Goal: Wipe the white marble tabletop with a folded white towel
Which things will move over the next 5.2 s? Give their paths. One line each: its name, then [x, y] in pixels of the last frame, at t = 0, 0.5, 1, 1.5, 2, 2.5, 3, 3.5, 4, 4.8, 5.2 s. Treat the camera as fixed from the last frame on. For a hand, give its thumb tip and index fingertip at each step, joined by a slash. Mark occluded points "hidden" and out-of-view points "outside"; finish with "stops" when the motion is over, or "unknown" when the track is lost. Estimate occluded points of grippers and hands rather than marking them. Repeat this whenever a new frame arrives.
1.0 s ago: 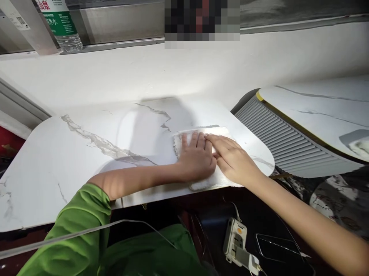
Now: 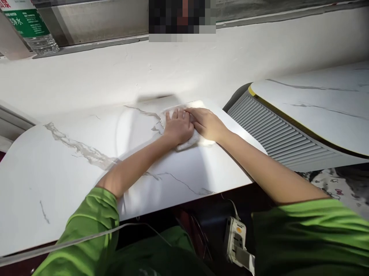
folded white towel: [187, 125] [223, 157] [193, 112] [190, 116] [196, 165] [176, 124] [168, 112] [165, 165] [154, 144] [144, 134] [138, 177]
left hand: [189, 123]/[187, 112] [226, 153]/[223, 137] [197, 108]/[198, 101] [192, 112]/[193, 104] [202, 165]/[198, 147] [179, 120]/[180, 111] [170, 108]/[172, 101] [168, 162]/[168, 145] [152, 140]/[155, 127] [142, 131]/[146, 121] [138, 173]/[145, 157]
right hand: [193, 124]/[183, 112] [230, 151]/[215, 135] [200, 108]/[191, 100] [196, 113]/[189, 103] [204, 163]/[193, 145] [182, 120]/[175, 111] [173, 108]/[167, 101] [170, 160]/[161, 143] [155, 139]/[147, 127] [145, 130]/[140, 120] [140, 174]/[135, 154]

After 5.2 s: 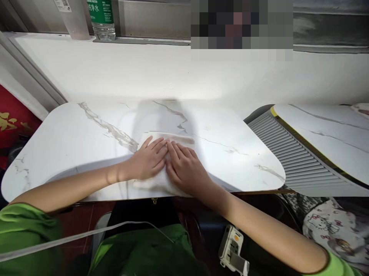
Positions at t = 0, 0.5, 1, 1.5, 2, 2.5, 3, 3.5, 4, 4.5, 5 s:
folded white towel: [165, 163] [155, 120] [152, 124] [143, 166] [142, 114] [133, 144] [125, 156] [124, 113] [93, 169] [101, 132] [96, 126]
left hand: [167, 159]/[172, 146] [155, 114]/[159, 110] [150, 120]/[155, 114] [141, 155]/[144, 142] [138, 108]/[142, 106] [128, 139]/[132, 128] [122, 151]/[125, 138] [120, 108]/[126, 104] [88, 160]/[95, 145] [99, 127]/[105, 121] [93, 121]/[99, 115]
right hand: [168, 160]/[164, 142] [156, 117]/[153, 105] [153, 122]/[151, 110] [144, 159]/[140, 140] [142, 111]/[138, 101] [132, 140]/[130, 126] [124, 153]/[121, 137] [123, 110]/[122, 100] [87, 168]/[88, 145] [100, 129]/[98, 117] [94, 124]/[93, 112]

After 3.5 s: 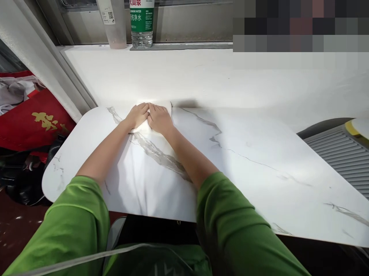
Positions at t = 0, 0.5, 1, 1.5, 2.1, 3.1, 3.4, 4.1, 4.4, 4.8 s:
folded white towel: [150, 117] [118, 174] [127, 135] [122, 129] [77, 170] [120, 145] [130, 185] [149, 119] [153, 126] [163, 171]
left hand: [147, 113]/[152, 108] [114, 165]/[121, 149] [125, 131]/[130, 124] [119, 124]/[125, 118] [70, 165]/[82, 151] [118, 141]/[122, 131] [127, 181]/[132, 161] [146, 114]/[150, 111] [149, 124]/[152, 118] [163, 167]/[165, 149]
right hand: [150, 115]/[149, 105] [113, 173]/[115, 149] [126, 134]/[125, 121] [121, 128]/[120, 115] [71, 167]/[68, 148] [121, 143]/[116, 129] [128, 186]/[123, 163] [152, 116]/[146, 107] [154, 125]/[149, 114] [166, 170]/[158, 150]

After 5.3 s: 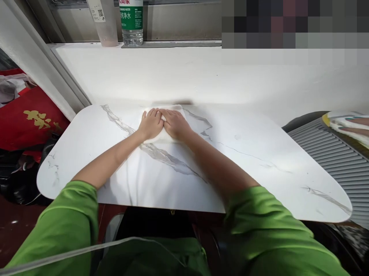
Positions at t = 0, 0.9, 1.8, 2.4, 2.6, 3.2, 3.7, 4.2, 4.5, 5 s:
folded white towel: [162, 124] [183, 175] [186, 127] [214, 170] [213, 133] [218, 134] [250, 165] [223, 120] [227, 128] [292, 188]
left hand: [160, 120]/[162, 113] [185, 173]/[185, 155] [186, 124]/[186, 116] [222, 167]/[220, 150] [214, 128]/[214, 120] [218, 129]/[216, 120] [260, 160]/[255, 146] [227, 112]/[227, 107] [229, 123]/[228, 116] [303, 188]/[295, 169]
right hand: [165, 122]/[158, 111] [189, 177]/[177, 155] [189, 126]/[182, 113] [225, 170]/[214, 146] [217, 130]/[208, 117] [222, 131]/[212, 117] [262, 165]/[250, 144] [230, 115]/[221, 105] [233, 126]/[222, 114] [308, 188]/[291, 162]

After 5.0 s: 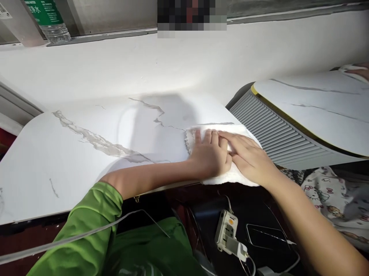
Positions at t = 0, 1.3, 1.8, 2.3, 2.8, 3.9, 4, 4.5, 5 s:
folded white towel: [220, 154] [188, 101] [185, 145] [176, 128] [168, 103] [152, 145] [149, 131] [143, 109] [139, 132]
left hand: [226, 152]/[222, 138] [192, 96]/[195, 91] [190, 142]/[190, 128] [179, 124]/[181, 114] [167, 97]/[172, 91] [150, 142]/[154, 129] [146, 128]/[150, 118] [140, 103]/[145, 96] [137, 130]/[139, 120]
right hand: [229, 152]/[215, 134] [194, 95]/[187, 90] [193, 144]/[182, 126] [182, 125]/[172, 113] [169, 95]/[165, 92] [153, 142]/[148, 128] [149, 128]/[145, 117] [143, 102]/[138, 95] [140, 130]/[136, 119]

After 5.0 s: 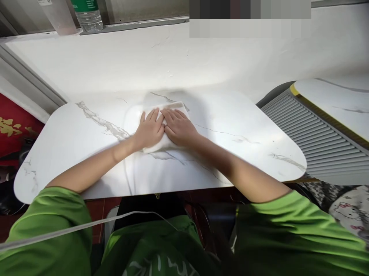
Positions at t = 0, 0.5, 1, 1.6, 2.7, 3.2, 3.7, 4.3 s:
folded white towel: [162, 127] [153, 166] [142, 109] [137, 124] [120, 109] [105, 139] [86, 152] [79, 119]
left hand: [162, 125]/[163, 114] [151, 161]/[157, 147] [141, 103]/[146, 99] [136, 118]/[139, 111] [118, 105]/[123, 98] [102, 138]/[110, 125] [83, 150]/[90, 136] [75, 116]/[84, 109]
right hand: [164, 125]/[159, 113] [154, 163]/[148, 145] [143, 106]/[137, 100] [139, 119]/[134, 110] [122, 104]/[118, 98] [102, 138]/[104, 123] [84, 150]/[81, 136] [75, 116]/[77, 107]

